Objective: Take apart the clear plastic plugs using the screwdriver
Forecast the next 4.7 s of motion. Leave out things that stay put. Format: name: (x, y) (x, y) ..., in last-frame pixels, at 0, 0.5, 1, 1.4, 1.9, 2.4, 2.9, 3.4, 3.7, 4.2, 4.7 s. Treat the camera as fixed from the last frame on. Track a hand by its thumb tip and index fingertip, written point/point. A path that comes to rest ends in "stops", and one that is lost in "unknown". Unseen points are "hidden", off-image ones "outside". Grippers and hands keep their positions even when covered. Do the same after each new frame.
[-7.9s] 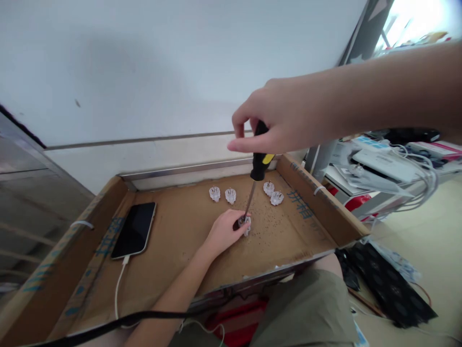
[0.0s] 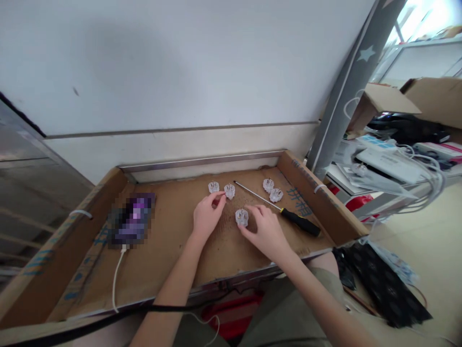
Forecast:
black and yellow screwdriver: (287, 214) (287, 214) (287, 214) (287, 214) (287, 214) (287, 214) (287, 214) (287, 214) (287, 214) (287, 214) (285, 204)
clear plastic plug body: (242, 218) (244, 203) (238, 206) (238, 206) (239, 201) (239, 202) (238, 201) (237, 201) (246, 197) (248, 218) (249, 217)
left hand: (224, 198)/(226, 195) (231, 213)/(230, 195) (239, 217)/(237, 200) (242, 220)/(234, 201) (235, 208)/(235, 204) (234, 205)/(235, 203) (234, 207)/(235, 204) (233, 207)/(233, 205) (232, 207)/(234, 204) (237, 213)/(239, 209) (253, 227)/(249, 225)
right hand: (246, 224)/(248, 210) (237, 205)/(241, 200) (236, 207)/(239, 200) (238, 204)/(241, 196) (240, 202)/(242, 198) (241, 202)/(241, 199) (242, 201)/(241, 198) (241, 202)/(241, 197) (251, 196)/(252, 191) (256, 218)/(257, 217) (301, 218)/(300, 200)

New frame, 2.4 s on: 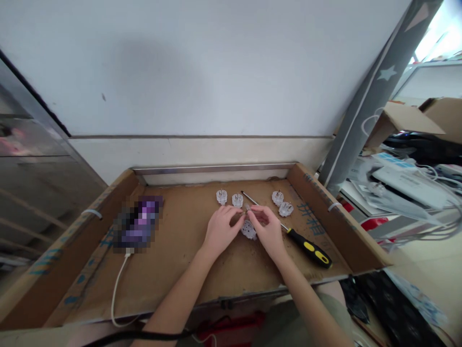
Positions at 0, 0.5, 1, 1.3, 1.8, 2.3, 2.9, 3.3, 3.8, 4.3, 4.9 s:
black and yellow screwdriver: (294, 234) (294, 234) (294, 234) (294, 234) (294, 234) (301, 221) (374, 223) (349, 229) (335, 221) (331, 219) (315, 196)
clear plastic plug body: (248, 214) (248, 212) (247, 213) (256, 209) (257, 231) stops
left hand: (243, 217)/(244, 214) (243, 218)/(244, 215) (242, 218)/(242, 216) (241, 218)/(242, 215) (246, 225)/(248, 221) (262, 242)/(258, 239) (259, 239)/(260, 236) (260, 239)/(259, 238) stops
right hand: (251, 214)/(250, 210) (252, 213)/(250, 210) (251, 213)/(250, 209) (262, 208)/(263, 203) (266, 232)/(266, 231) (317, 238)/(316, 218) (398, 170)/(392, 198) (362, 175)/(359, 204) (347, 167)/(349, 192) (341, 163)/(343, 189) (320, 163)/(319, 175)

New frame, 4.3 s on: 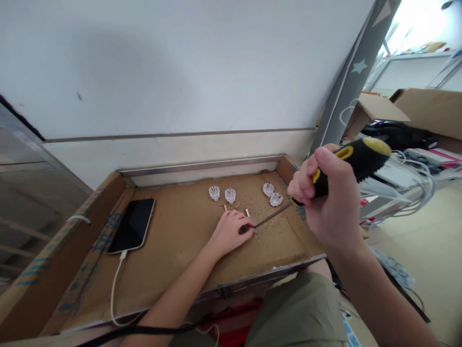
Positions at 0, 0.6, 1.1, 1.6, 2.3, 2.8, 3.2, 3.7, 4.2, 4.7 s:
black and yellow screwdriver: (303, 196) (291, 177) (278, 172) (284, 182) (291, 180) (293, 186) (292, 183) (288, 184) (285, 183) (283, 184)
right hand: (313, 149)/(318, 173) (295, 150)/(297, 162) (274, 151)/(276, 134) (313, 135)/(284, 153) (342, 122)/(288, 151) (352, 128)/(297, 161) (346, 120)/(294, 156) (347, 123)/(287, 157) (345, 123)/(283, 156) (347, 127)/(281, 161)

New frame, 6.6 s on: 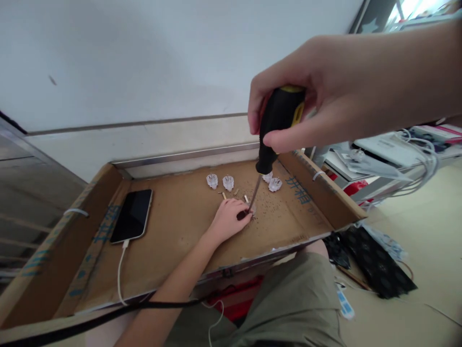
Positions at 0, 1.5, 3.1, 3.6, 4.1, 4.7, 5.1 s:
black and yellow screwdriver: (266, 160) (272, 156) (287, 157) (276, 159) (281, 162) (289, 166) (288, 169)
right hand: (266, 143)/(260, 134) (271, 93)/(276, 80) (298, 146)/(298, 125) (285, 153)/(283, 135) unknown

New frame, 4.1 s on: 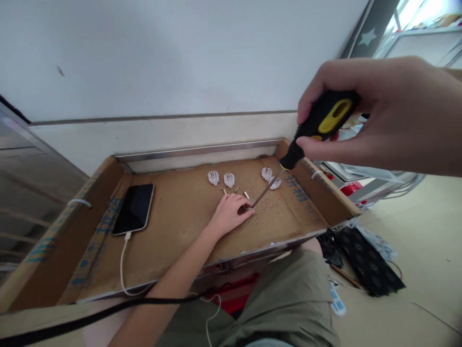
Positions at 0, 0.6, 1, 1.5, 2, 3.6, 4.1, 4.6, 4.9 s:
black and yellow screwdriver: (285, 156) (292, 159) (292, 161) (294, 161) (293, 165) (290, 155) (292, 159) (298, 169) (302, 176)

